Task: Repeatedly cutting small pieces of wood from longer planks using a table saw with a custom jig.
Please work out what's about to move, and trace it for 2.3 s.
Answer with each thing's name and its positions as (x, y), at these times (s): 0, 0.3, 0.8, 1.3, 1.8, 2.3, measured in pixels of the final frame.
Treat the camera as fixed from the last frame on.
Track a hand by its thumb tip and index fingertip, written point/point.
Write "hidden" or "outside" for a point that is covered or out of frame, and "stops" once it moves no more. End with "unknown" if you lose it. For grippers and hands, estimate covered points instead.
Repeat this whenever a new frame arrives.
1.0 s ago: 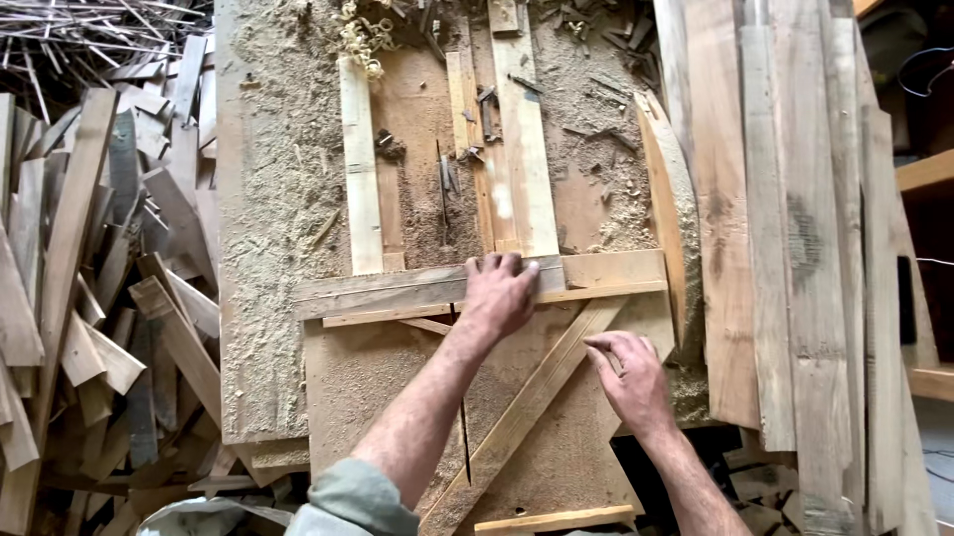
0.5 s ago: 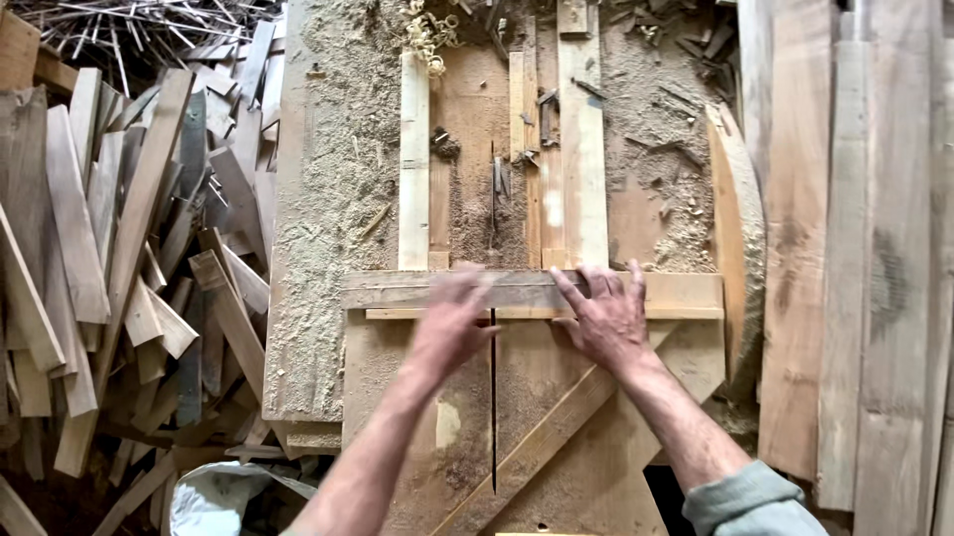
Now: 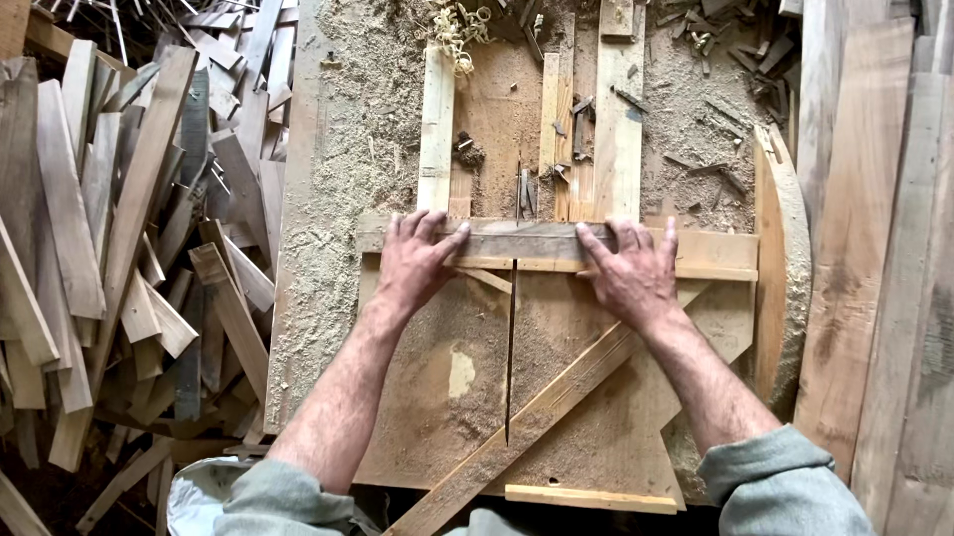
wooden crosscut sled jig: (552, 362) (551, 331) (546, 441) (546, 442) (550, 441) (557, 368)
grey wooden plank: (484, 238) (487, 207) (442, 316) (554, 316) (546, 320) (548, 247)
short grey wood piece: hidden (568, 208) (574, 314) (488, 508) stops
left hand: (454, 276)/(470, 230) (455, 241)/(470, 200) (450, 348)/(460, 311) (571, 339)/(574, 322) (489, 367)/(493, 322) (476, 288)/(484, 257)
right hand: (600, 262)/(585, 227) (594, 233)/(584, 195) (600, 327)/(597, 312) (599, 435)/(599, 419) (577, 347)/(578, 305) (593, 271)/(580, 233)

